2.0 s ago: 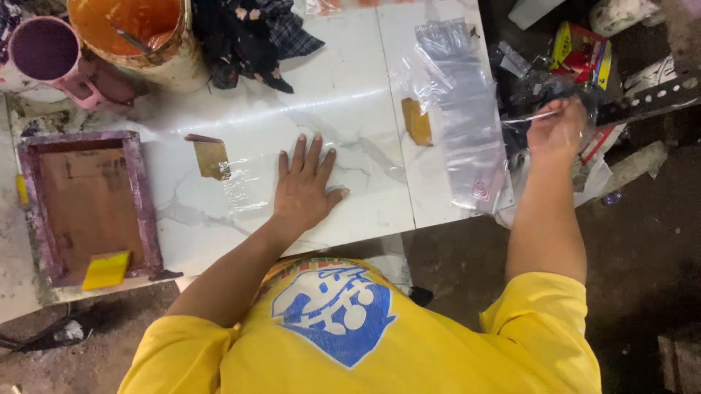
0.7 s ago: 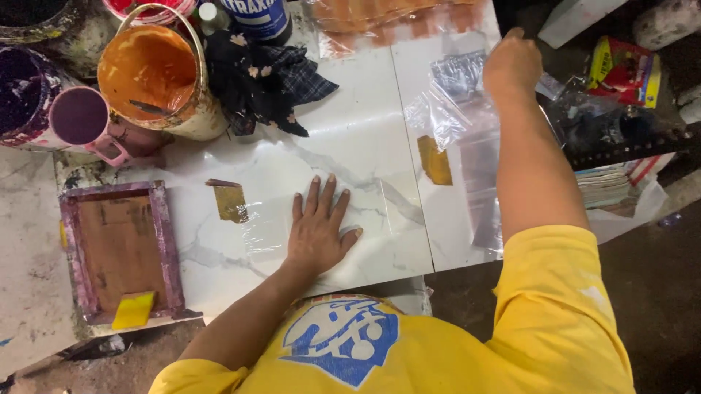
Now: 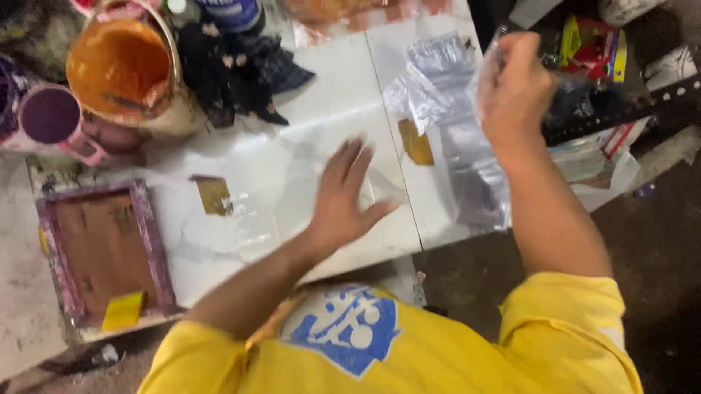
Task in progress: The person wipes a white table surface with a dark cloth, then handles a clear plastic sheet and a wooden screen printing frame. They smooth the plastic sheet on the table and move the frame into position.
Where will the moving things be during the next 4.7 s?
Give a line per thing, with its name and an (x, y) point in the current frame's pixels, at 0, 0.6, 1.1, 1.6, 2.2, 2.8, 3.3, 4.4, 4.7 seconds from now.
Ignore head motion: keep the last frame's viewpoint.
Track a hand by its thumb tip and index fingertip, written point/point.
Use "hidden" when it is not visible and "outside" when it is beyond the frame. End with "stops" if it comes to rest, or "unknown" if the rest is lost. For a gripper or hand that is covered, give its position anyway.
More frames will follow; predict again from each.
clear plastic bag: (480, 88) (456, 116) (447, 125) (462, 132) (480, 125) (456, 144) (460, 142) stops
left hand: (394, 204)/(369, 149) (444, 146)/(458, 132) (417, 94)/(425, 84) (404, 110)/(416, 90) (409, 63)/(410, 70) (376, 134)/(381, 122) (328, 185)/(328, 171) (272, 235)/(261, 216) (269, 235)/(259, 216)
right hand: (498, 51)/(507, 48) (460, 86)/(478, 78) (458, 169)/(456, 145) (498, 151)/(498, 141) (530, 145)/(531, 137) (484, 147)/(492, 129) (441, 137)/(451, 111) (412, 126)/(410, 110) (409, 117)/(408, 104)

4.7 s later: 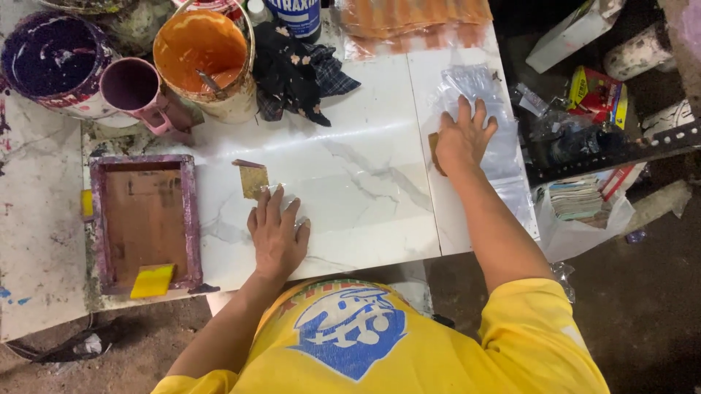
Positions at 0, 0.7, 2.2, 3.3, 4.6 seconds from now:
left hand: (303, 223)/(297, 204) (306, 221)/(296, 200) (316, 222)/(289, 186) (280, 201)/(264, 189) (266, 193)/(276, 194)
right hand: (445, 130)/(444, 119) (439, 187)/(441, 175) (387, 219)/(409, 178) (425, 190)/(439, 168) (438, 171)/(434, 184)

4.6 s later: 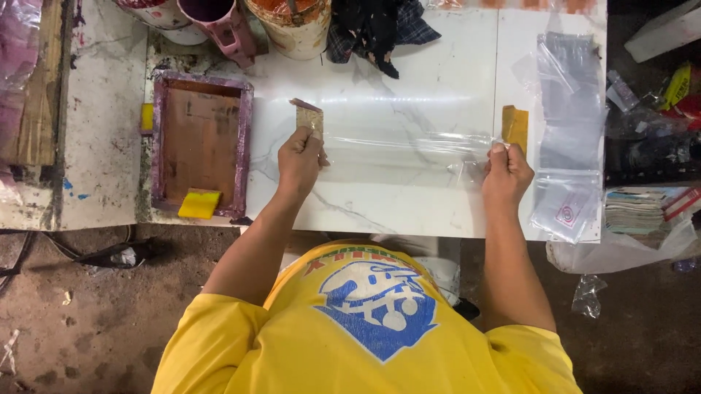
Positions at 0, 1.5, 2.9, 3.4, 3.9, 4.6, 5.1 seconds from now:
clear plastic sheet: (405, 155) (402, 167) (410, 160) (410, 147) (407, 148) (396, 150) (453, 133)
left hand: (314, 138)/(324, 141) (326, 142)/(327, 149) (319, 146)/(320, 146) (326, 155)/(319, 144) (326, 151)/(317, 143) (311, 137)/(315, 137) (377, 156)/(376, 155)
right hand: (499, 147)/(490, 161) (493, 157)/(487, 158) (495, 173)/(494, 166) (501, 166)/(506, 154) (501, 168)/(511, 153) (357, 178)/(355, 144) (510, 145)/(527, 116)

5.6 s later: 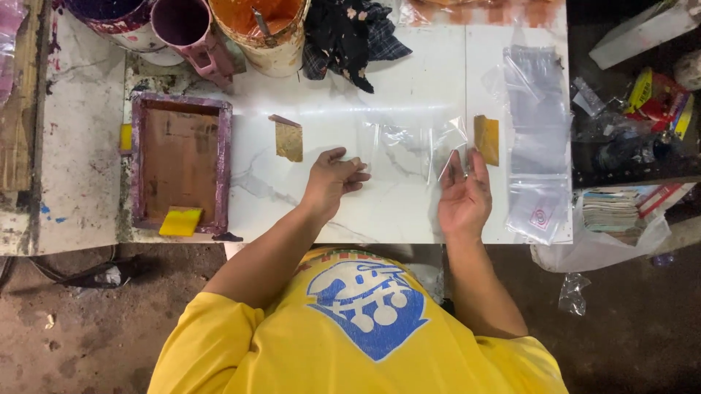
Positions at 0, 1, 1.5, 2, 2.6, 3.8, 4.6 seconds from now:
clear plastic sheet: (416, 150) (409, 147) (420, 139) (385, 160) (364, 156) (377, 154) (377, 156)
left hand: (358, 160)/(344, 152) (381, 193)/(382, 197) (361, 125)/(366, 127) (311, 144)/(316, 146) (300, 141)/(301, 142) (296, 139)/(300, 138) (305, 159)/(306, 156)
right hand: (472, 175)/(479, 153) (472, 169)/(485, 135) (495, 182)/(496, 149) (462, 163)/(472, 149) (435, 165)/(446, 160) (458, 148)/(454, 160) (453, 166)/(451, 173)

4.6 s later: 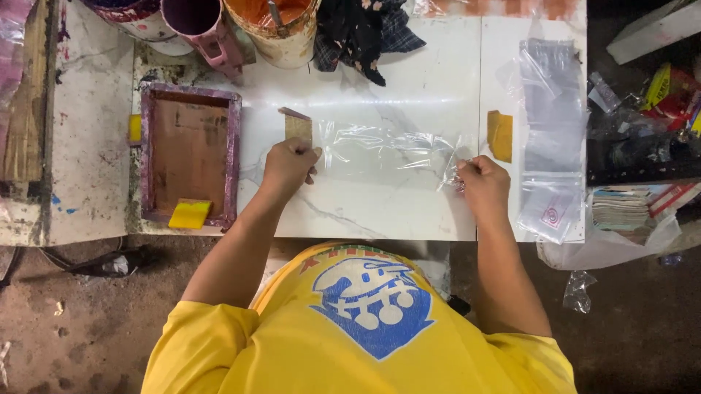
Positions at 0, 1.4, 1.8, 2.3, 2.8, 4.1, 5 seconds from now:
clear plastic sheet: (386, 153) (390, 152) (390, 157) (390, 157) (391, 155) (403, 153) (401, 154)
left hand: (313, 155)/(314, 152) (306, 169)/(304, 154) (312, 151)/(311, 153) (301, 155)/(304, 151) (305, 137)/(305, 133) (318, 151)/(317, 144) (314, 154)/(309, 143)
right hand: (463, 165)/(460, 171) (465, 178)/(477, 165) (464, 163)/(466, 162) (472, 170)/(472, 166) (475, 156)/(474, 158) (492, 164)/(497, 155) (488, 167)/(493, 157)

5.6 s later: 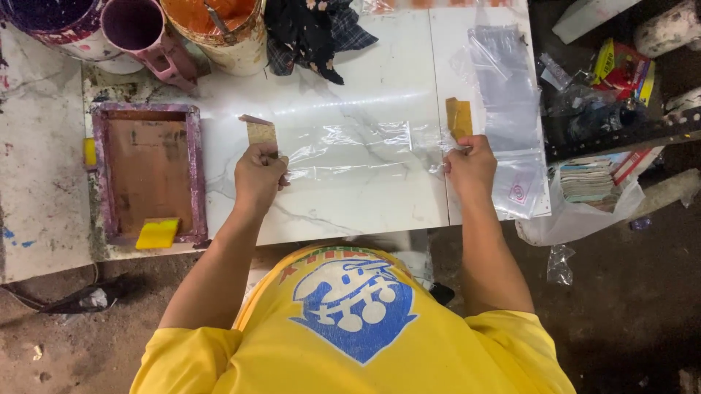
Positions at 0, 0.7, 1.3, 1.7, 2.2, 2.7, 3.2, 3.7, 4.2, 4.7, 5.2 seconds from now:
clear plastic sheet: (367, 151) (364, 152) (364, 152) (371, 150) (361, 150) (357, 149) (358, 152) (357, 150) (355, 151) (358, 152) (352, 150)
left hand: (283, 162)/(276, 152) (282, 173)/(273, 159) (279, 177)/(269, 160) (307, 169)/(295, 151) (449, 167)/(432, 121) (398, 160)/(370, 115) (371, 214)/(353, 159) (328, 204)/(284, 170) (400, 190)/(376, 142) (331, 183)/(294, 148) (294, 142)/(288, 134)
right hand: (454, 157)/(457, 146) (456, 159)/(460, 151) (458, 158)/(462, 150) (474, 150)/(481, 133) (490, 143)/(482, 105) (466, 144)/(463, 105) (462, 151)/(455, 104) (455, 148)/(446, 106) (432, 154)/(431, 108) (392, 158)/(405, 130) (396, 152)/(406, 125)

